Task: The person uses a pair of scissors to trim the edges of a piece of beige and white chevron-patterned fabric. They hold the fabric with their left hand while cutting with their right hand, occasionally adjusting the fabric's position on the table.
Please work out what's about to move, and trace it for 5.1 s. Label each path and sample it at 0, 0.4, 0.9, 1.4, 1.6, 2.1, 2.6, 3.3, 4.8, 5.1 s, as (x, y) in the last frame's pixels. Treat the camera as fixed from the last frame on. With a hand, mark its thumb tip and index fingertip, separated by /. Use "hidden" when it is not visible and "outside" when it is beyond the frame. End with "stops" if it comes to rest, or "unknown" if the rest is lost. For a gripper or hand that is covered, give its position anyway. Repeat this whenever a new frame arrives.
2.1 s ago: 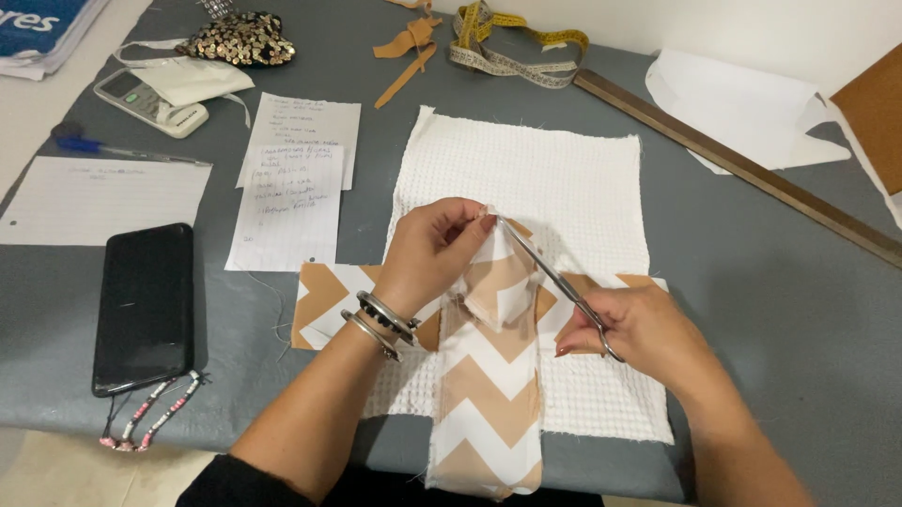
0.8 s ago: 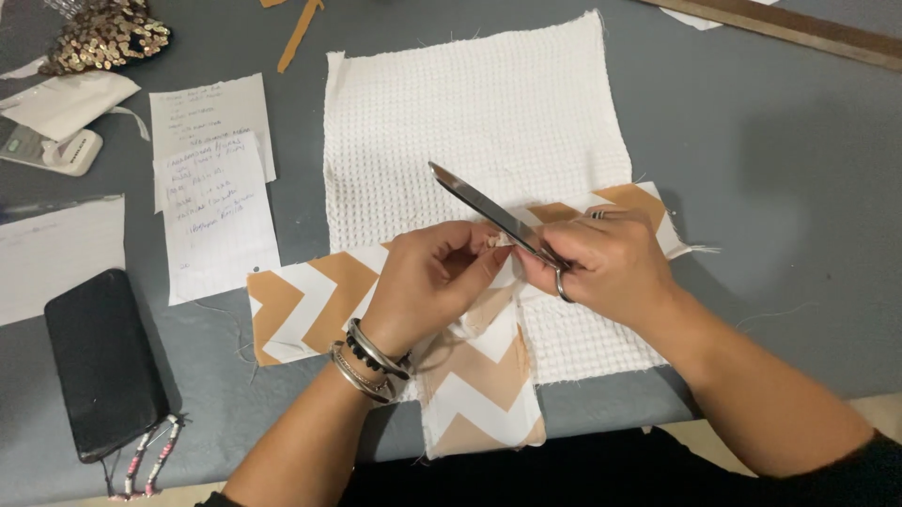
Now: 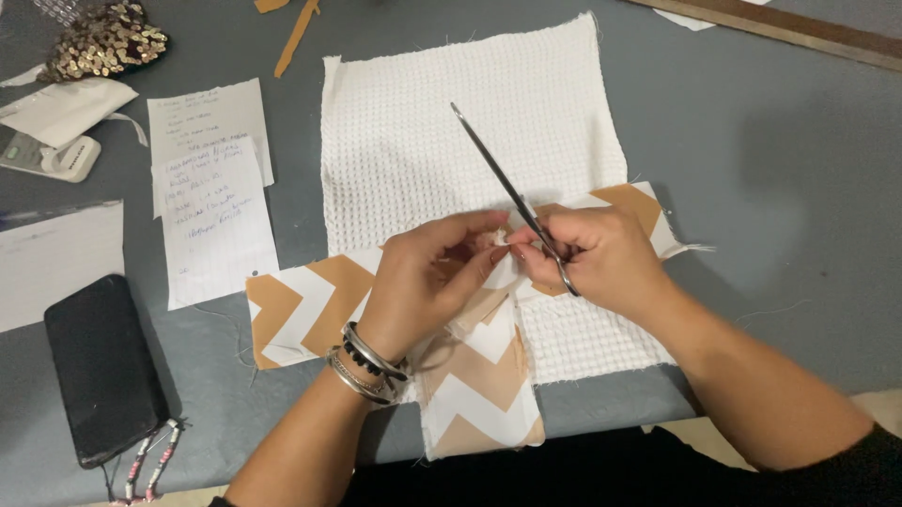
metal scissors: (521, 206) (552, 187) (573, 274) (581, 261) (586, 262) (587, 262) (589, 270) (592, 262) (500, 184) (511, 178)
beige and white chevron fabric strip: (478, 355) (472, 346) (453, 353) (453, 362) (455, 364) (458, 364) (457, 364) (460, 362) (464, 356) (461, 355)
left hand: (501, 254)/(502, 225) (477, 233)/(481, 224) (448, 214)/(462, 214) (461, 228)/(470, 220) (461, 225)/(472, 219) (458, 226)/(470, 221) (456, 227)/(469, 221) (458, 230)/(471, 224) (474, 243)/(469, 200) (469, 242)/(466, 199)
right hand: (519, 253)/(523, 246) (529, 281)/(545, 257) (587, 351)/(630, 310) (606, 343)/(621, 321) (608, 342)/(623, 325) (607, 340)/(622, 325) (619, 360)/(627, 326) (613, 343)/(635, 320) (502, 229)/(507, 218) (507, 229)/(506, 212)

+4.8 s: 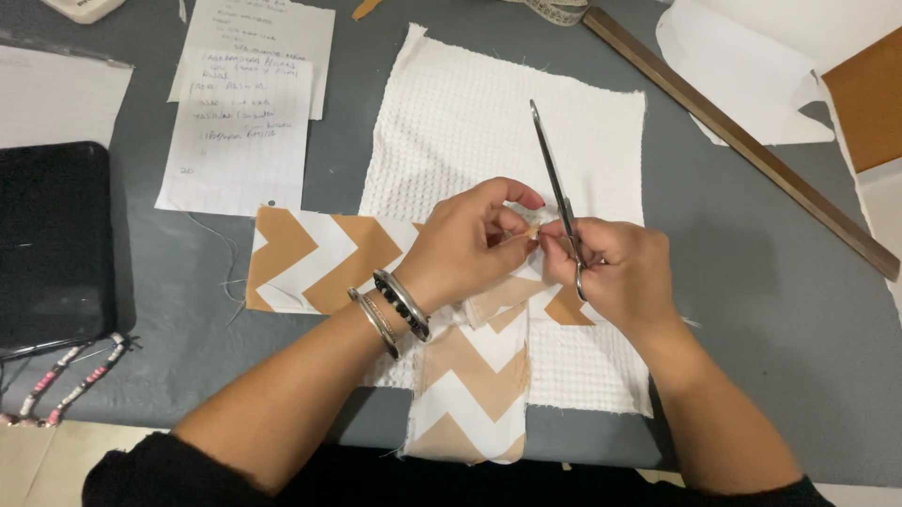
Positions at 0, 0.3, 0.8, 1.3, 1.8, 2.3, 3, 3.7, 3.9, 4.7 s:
metal scissors: (561, 204) (577, 201) (574, 203) (586, 190) (587, 190) (617, 302) (593, 298) (593, 297) (596, 299) (557, 223)
left hand: (528, 249)/(536, 207) (527, 246)/(537, 205) (528, 246)/(535, 209) (536, 252)/(538, 207) (531, 241)/(540, 226) (520, 227)/(535, 225) (524, 220)/(529, 224) (518, 226)/(528, 215) (518, 227)/(526, 217) (527, 256)/(535, 219)
right hand: (547, 246)/(555, 237) (556, 247)/(559, 231) (552, 243)/(553, 235) (555, 242)/(556, 233) (552, 243)/(551, 232) (677, 390)/(623, 367) (583, 380)/(628, 342) (581, 371)/(614, 355) (587, 381)/(616, 364) (547, 252)/(561, 260)

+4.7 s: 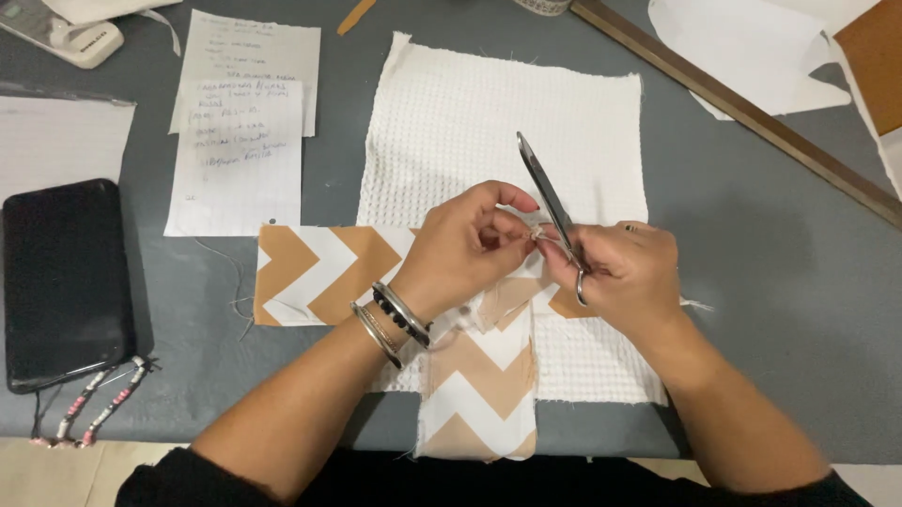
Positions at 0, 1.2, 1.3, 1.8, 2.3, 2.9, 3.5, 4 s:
metal scissors: (557, 214) (597, 184) (604, 184) (559, 209) (559, 209) (586, 194) (599, 235) (582, 244)
left hand: (527, 249)/(532, 211) (525, 240)/(531, 229) (523, 235)/(528, 226) (525, 233)/(530, 217) (526, 250)/(527, 213) (529, 239)/(534, 219) (505, 214)/(512, 203) (494, 199)/(502, 183)
right hand: (548, 243)/(563, 251) (558, 239)/(558, 225) (560, 240)/(562, 224) (546, 248)/(553, 230) (552, 248)/(559, 238) (559, 245)/(562, 235) (586, 336)/(605, 288) (588, 318)/(624, 285)

